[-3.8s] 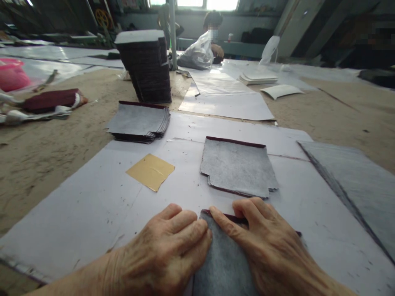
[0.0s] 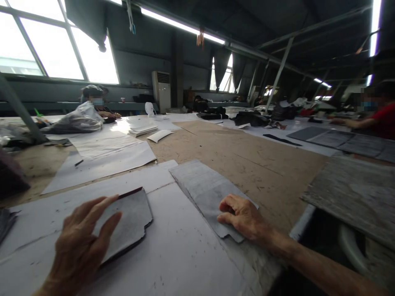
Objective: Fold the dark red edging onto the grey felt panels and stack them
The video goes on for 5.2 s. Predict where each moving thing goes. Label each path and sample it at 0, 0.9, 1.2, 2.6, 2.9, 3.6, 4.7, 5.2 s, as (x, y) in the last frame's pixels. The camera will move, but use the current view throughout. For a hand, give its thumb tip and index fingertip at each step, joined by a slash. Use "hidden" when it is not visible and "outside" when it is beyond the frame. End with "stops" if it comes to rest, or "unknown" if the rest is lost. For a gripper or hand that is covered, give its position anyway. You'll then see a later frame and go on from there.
grey felt panel with dark red edging: (122, 220) (112, 226) stops
grey felt panel with dark red edging: (216, 197) hidden hidden outside outside outside outside outside
left hand: (116, 214)/(117, 196) (206, 218)/(207, 208) (199, 207)/(200, 207) outside outside outside outside outside

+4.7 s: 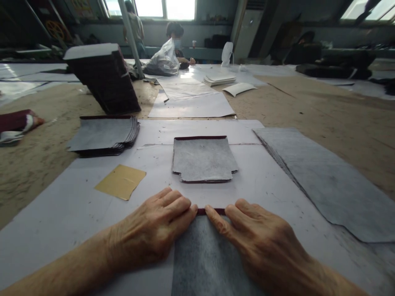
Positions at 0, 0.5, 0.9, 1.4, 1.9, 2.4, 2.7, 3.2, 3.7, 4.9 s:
grey felt panel with dark red edging: (210, 255) (205, 246) (209, 245) (207, 252) (215, 261) (218, 262) (217, 252) (223, 225) (206, 164) (201, 162)
left hand: (185, 218)/(203, 209) (175, 217)/(197, 210) (179, 257)/(192, 244) (179, 266)/(188, 252) (175, 250)/(193, 233) (190, 218)/(184, 232) (191, 213)/(185, 224) (191, 198)/(186, 203) (185, 134)/(178, 143) (181, 137)/(181, 137)
right hand: (232, 226)/(208, 212) (211, 218)/(195, 213) (214, 219)/(186, 206) (209, 220)/(178, 205) (218, 211)/(217, 216) (240, 211)/(246, 224) (259, 189)/(251, 207) (263, 199)/(268, 212) (230, 135)/(232, 141) (264, 153)/(263, 156)

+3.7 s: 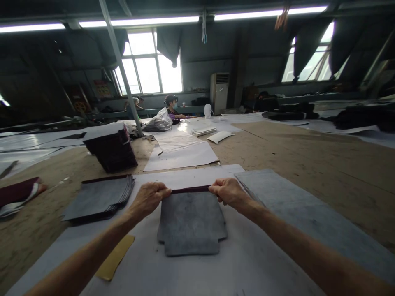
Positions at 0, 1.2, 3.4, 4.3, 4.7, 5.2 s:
grey felt panel with dark red edging: hidden (333, 230) outside outside outside outside
left hand: (171, 191)/(166, 199) (168, 193)/(170, 191) (300, 251)/(298, 233) (200, 279)/(217, 267) (208, 267)/(224, 273) (206, 278)/(223, 276)
right hand: (210, 186)/(213, 192) (241, 202)/(243, 205) outside outside (244, 263)/(234, 260) (254, 286)/(237, 271)

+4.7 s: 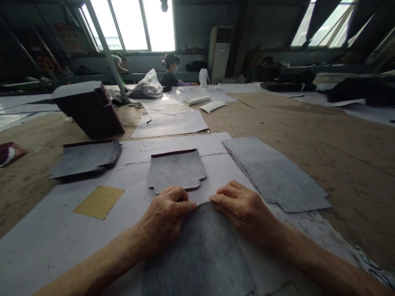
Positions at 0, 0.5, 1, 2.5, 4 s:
grey felt panel with dark red edging: (197, 251) (196, 249) (196, 252) (175, 246) (165, 241)
left hand: (188, 206)/(200, 209) (185, 212)/(199, 211) (180, 211)/(199, 210) (163, 214)/(178, 214) (140, 245)/(156, 235)
right hand: (218, 202)/(210, 201) (222, 214)/(211, 207) (229, 206)/(220, 199) (187, 216)/(181, 220) (177, 216)/(158, 210)

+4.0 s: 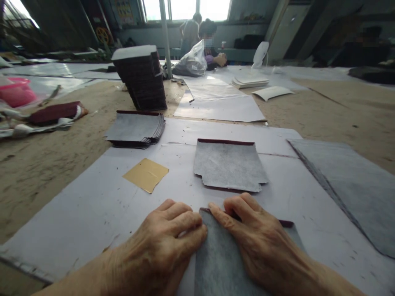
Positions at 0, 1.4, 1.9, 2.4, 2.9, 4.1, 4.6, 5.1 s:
grey felt panel with dark red edging: (228, 257) (237, 279) (233, 269) (259, 258) (232, 169) stops
stack of flat grey felt panels: (352, 189) (352, 189) (352, 189) (352, 189) (352, 189) (357, 205) outside outside
left hand: (194, 245)/(212, 239) (192, 246)/(210, 241) (196, 238)/(214, 214) (207, 213)/(200, 211) (208, 138)/(209, 143) unknown
right hand: (236, 225)/(210, 208) (237, 231)/(211, 219) (241, 229)/(234, 231) (306, 226)/(311, 242) (246, 139)/(248, 140) outside outside outside

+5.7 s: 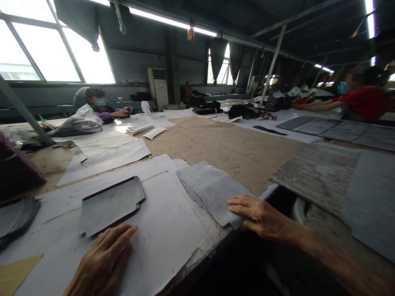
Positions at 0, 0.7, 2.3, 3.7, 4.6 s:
grey felt panel with dark red edging: (223, 196) (224, 193) (182, 196) (115, 291) (114, 290)
left hand: (128, 248)/(136, 230) (206, 209)/(209, 199) (151, 195)/(166, 208) (103, 246)/(119, 238) (111, 246)/(125, 244)
right hand: (242, 224)/(228, 212) (238, 215)/(229, 207) (184, 226)/(178, 222) (140, 233)/(134, 234) (140, 238)/(134, 239)

